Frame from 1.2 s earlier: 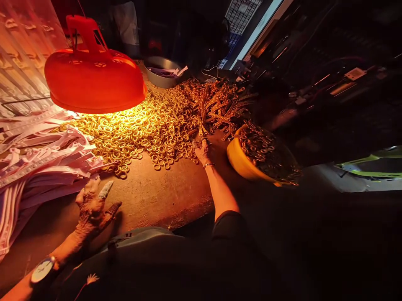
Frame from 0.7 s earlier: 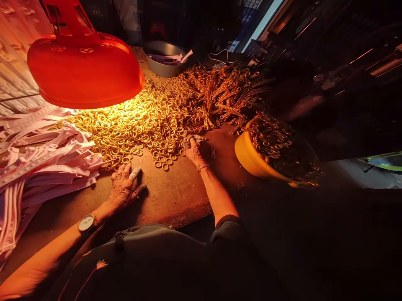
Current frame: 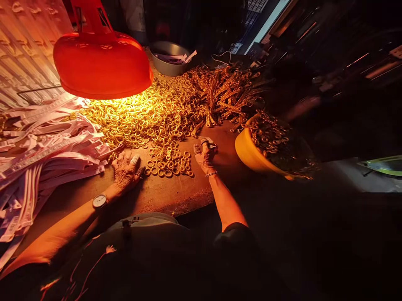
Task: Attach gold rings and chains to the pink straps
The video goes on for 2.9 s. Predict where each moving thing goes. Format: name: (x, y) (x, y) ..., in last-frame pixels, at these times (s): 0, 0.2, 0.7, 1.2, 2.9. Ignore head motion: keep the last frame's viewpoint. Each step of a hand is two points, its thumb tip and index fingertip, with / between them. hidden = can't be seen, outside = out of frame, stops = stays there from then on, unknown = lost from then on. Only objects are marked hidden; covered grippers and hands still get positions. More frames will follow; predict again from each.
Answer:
left hand: (143, 166)/(139, 157) (144, 169)/(139, 159) (152, 182)/(154, 166) (147, 164)/(146, 154) (110, 185)/(109, 173)
right hand: (195, 146)/(198, 141) (204, 144)/(206, 142) (189, 148)/(191, 142) (196, 151)/(194, 145) unknown

